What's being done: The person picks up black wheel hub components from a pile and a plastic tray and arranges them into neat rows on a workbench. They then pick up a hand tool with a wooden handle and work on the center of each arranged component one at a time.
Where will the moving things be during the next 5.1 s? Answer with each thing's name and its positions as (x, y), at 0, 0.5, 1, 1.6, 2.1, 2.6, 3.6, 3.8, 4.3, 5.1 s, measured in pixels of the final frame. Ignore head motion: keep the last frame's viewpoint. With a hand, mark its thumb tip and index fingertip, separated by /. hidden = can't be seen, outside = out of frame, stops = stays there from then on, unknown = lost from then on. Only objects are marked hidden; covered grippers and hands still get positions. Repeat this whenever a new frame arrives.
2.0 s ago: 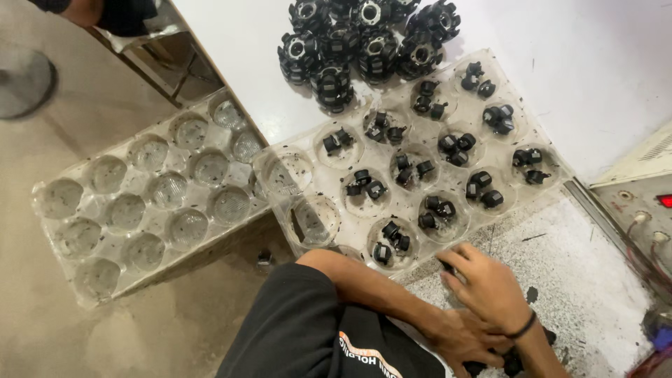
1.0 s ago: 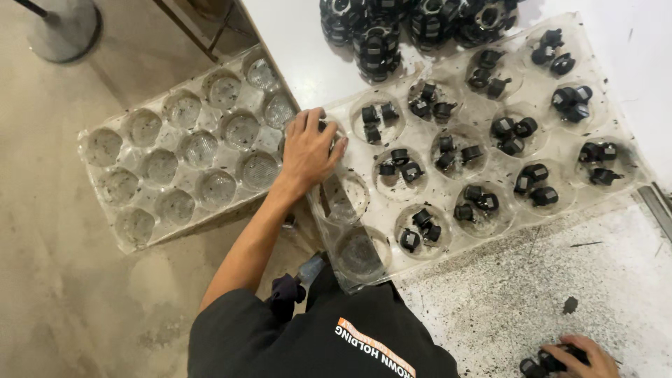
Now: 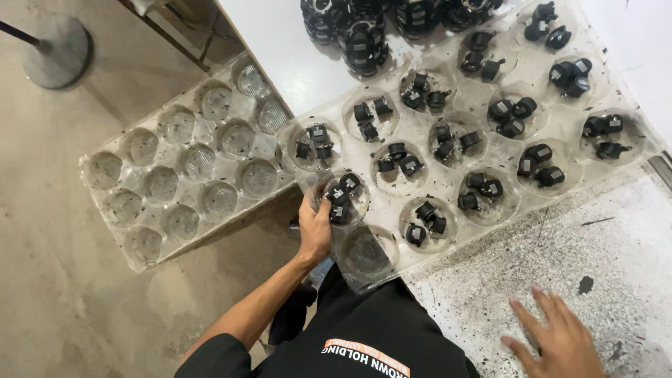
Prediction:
clear plastic tray: (467, 142) (465, 145) (467, 140) (463, 152) (562, 97) outside outside stops
small black part: hidden (582, 339) outside stops
stack of black wheel hubs: hidden hidden hidden hidden outside outside outside outside outside (528, 23)
left hand: (328, 196)/(329, 181) (323, 198)/(328, 181) (321, 202)/(325, 181) (341, 215)/(341, 182) (479, 146)/(485, 145) outside outside outside outside outside
right hand: (503, 335)/(511, 300) (565, 316)/(573, 316) (414, 256)/(412, 245) (574, 185)/(613, 169) outside outside (590, 181)/(639, 152) (593, 182)/(640, 154) (590, 177)/(634, 153) (643, 180)/(662, 166)

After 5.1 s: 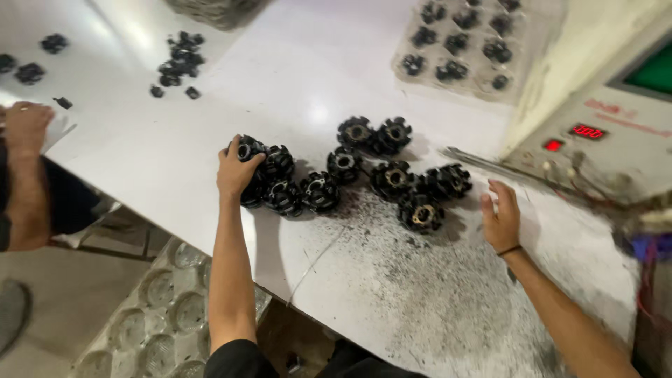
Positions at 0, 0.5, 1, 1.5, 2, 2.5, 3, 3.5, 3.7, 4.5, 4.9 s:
black wheel hub: (422, 214) (464, 241) (516, 270) (515, 268) (510, 265) stops
black wheel hub: hidden (417, 215) (422, 220) (492, 328) (508, 326) (507, 325) (491, 302) stops
stack of black wheel hubs: (249, 153) (298, 154) (305, 159) stops
stack of black wheel hubs: (252, 192) (301, 190) (307, 196) stops
stack of black wheel hubs: (276, 163) (343, 173) (334, 177) stops
left hand: (266, 152)/(236, 129) (350, 176)/(333, 151) (417, 240)/(426, 211) (485, 353)/(488, 321) (504, 350)/(503, 324) (501, 349)/(501, 324) (495, 324)/(484, 298) (569, 313)/(572, 269) (592, 347)/(594, 305) outside/(574, 361) outside/(563, 374)
right hand: (481, 189)/(488, 174) (439, 255)/(460, 222) (491, 297)/(508, 276) (499, 277)/(503, 271) (543, 212)/(573, 211) (546, 230)/(549, 231) (555, 232)/(574, 221) (594, 346)/(618, 323) (590, 373)/(625, 348) outside outside

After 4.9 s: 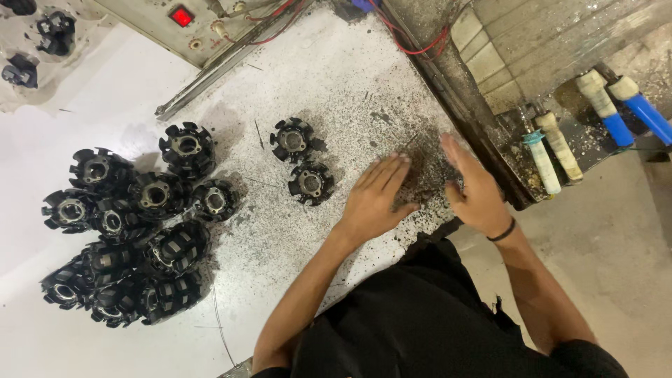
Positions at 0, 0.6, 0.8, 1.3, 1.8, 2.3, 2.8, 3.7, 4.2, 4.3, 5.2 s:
bunch of thin wire scraps: (418, 168) (398, 176) (402, 187) (395, 187) (379, 194) (374, 199) (372, 200) (374, 206) (382, 208) (380, 205) (363, 206)
left hand: (422, 206)/(409, 154) (385, 196)/(392, 175) (398, 195)/(399, 173) (395, 179)/(413, 188) (382, 183)/(389, 194) (370, 189)/(376, 204) (368, 189)/(376, 202) (377, 197)/(376, 216) (381, 202)/(386, 209) (377, 202)/(384, 203) (357, 196)/(368, 205)
right hand: (447, 185)/(444, 138) (420, 199)/(408, 176) (421, 205)/(407, 191) (400, 184)/(413, 178) (423, 191)/(410, 180) (419, 205)/(412, 202) (414, 210)/(405, 201) (423, 214)/(416, 212) (427, 223)/(424, 203) (424, 218)/(424, 207) (365, 222)/(361, 206)

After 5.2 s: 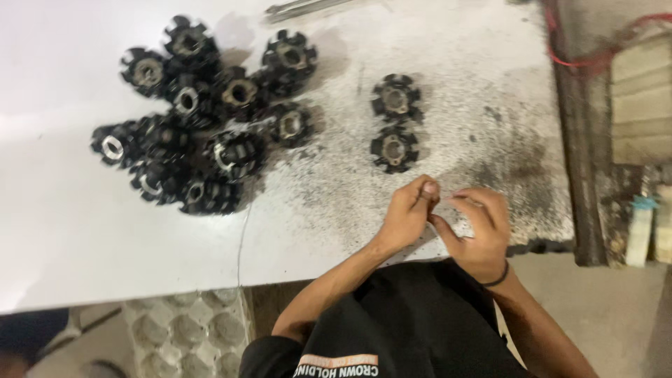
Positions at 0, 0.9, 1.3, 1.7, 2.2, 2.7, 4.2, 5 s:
bunch of thin wire scraps: (432, 197) hidden hidden hidden hidden hidden hidden (342, 183)
left hand: (432, 185)/(436, 199) (349, 218)/(339, 205) (354, 239)/(360, 220) (362, 225)/(358, 224) (342, 238)/(348, 220) (372, 240)/(370, 230) (328, 197)/(333, 163) (320, 185)/(329, 185)
right hand: (437, 214)/(447, 197) (392, 213)/(392, 181) (387, 226)/(378, 217) (398, 235)/(387, 224) (400, 225)/(402, 218) (396, 218)/(397, 212) (337, 234)/(332, 150) (323, 131)/(317, 90)

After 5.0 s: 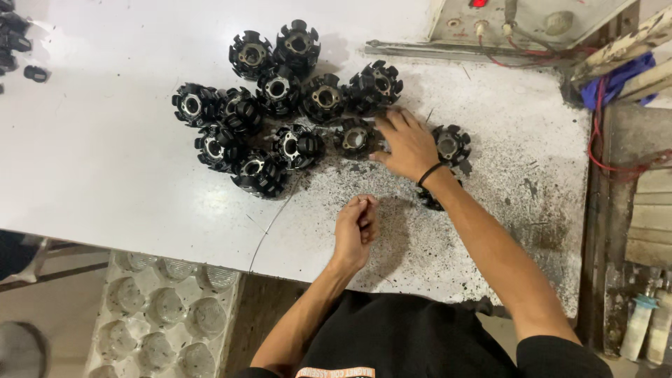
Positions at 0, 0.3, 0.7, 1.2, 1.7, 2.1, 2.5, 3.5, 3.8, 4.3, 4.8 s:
black wheel hub: (450, 146) (450, 146) (450, 146) (450, 146) (450, 146) (450, 146) (475, 125) (543, 86) stops
black wheel hub: (433, 194) (433, 194) (433, 194) (433, 194) (438, 176) (444, 187) (497, 189) (540, 132) (531, 128) (542, 131) (539, 131)
black wheel hub: (377, 84) (377, 84) (377, 84) (377, 84) (377, 84) (377, 84) (377, 84) (379, 83) (483, 175) (540, 184) (534, 180)
black wheel hub: hidden hidden hidden hidden hidden hidden hidden hidden (371, 95) (371, 95) (420, 131)
bunch of thin wire scraps: (368, 210) (367, 206) (368, 204) (209, 177) (2, 140) (2, 140) hidden hidden hidden hidden hidden
left hand: (362, 203)/(371, 205) (357, 193)/(367, 208) (358, 187)/(376, 194) (193, 202)/(202, 218) (129, 173)/(67, 174) (384, 178)/(382, 143) (471, 155)/(472, 129) (380, 106)/(374, 73) (479, 198)/(478, 167) (510, 150)/(535, 123) (427, 156)/(422, 112)
right hand: (376, 158)/(382, 122) (382, 158)/(375, 151) (370, 208)/(367, 201) (412, 207)/(410, 197) (431, 187)/(440, 163) (436, 211)/(451, 195) (480, 208)/(498, 198) (519, 157)/(540, 138) (514, 152)/(529, 145) (503, 199)/(524, 176) (512, 199)/(526, 187)

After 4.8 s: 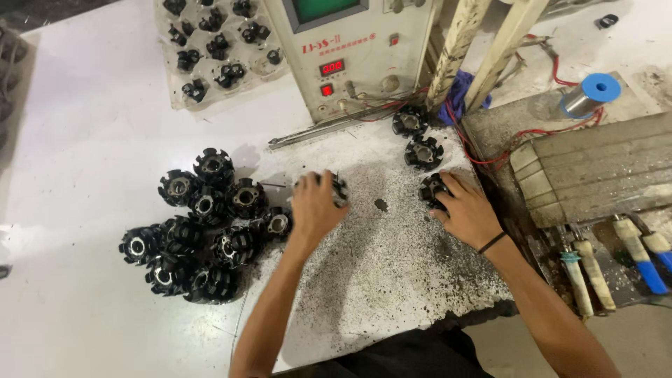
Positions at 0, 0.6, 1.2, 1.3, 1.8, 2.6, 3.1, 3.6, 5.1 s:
black wheel hub: (332, 190) (451, 239) (451, 234) (453, 235) (458, 232) (464, 224) stops
black wheel hub: hidden (313, 194) (442, 292) (459, 289) (473, 277) (463, 275) stops
black wheel hub: (277, 223) (277, 223) (277, 223) (277, 223) (277, 223) (367, 217) (360, 179) (368, 149) (370, 133)
black wheel hub: (236, 246) (236, 246) (236, 246) (236, 246) (236, 246) (234, 242) (369, 237) (381, 184) (382, 167)
black wheel hub: (247, 197) (247, 197) (247, 197) (247, 197) (247, 197) (247, 197) (247, 197) (247, 197) (391, 221)
left hand: (350, 206)/(330, 174) (430, 211)/(436, 191) (437, 321)/(431, 292) (463, 316)/(454, 288) (450, 253)/(460, 227) (259, 231)/(230, 243) (353, 247)/(369, 233) (372, 166)/(372, 148) (381, 219)/(385, 205)
right hand: (433, 212)/(440, 198) (437, 256)/(449, 230) (453, 259)/(458, 241) (466, 269)/(464, 251) (464, 299)/(480, 287) (363, 235)/(366, 212) (359, 196)/(374, 185) (379, 208)/(392, 193) (401, 227)/(393, 200)

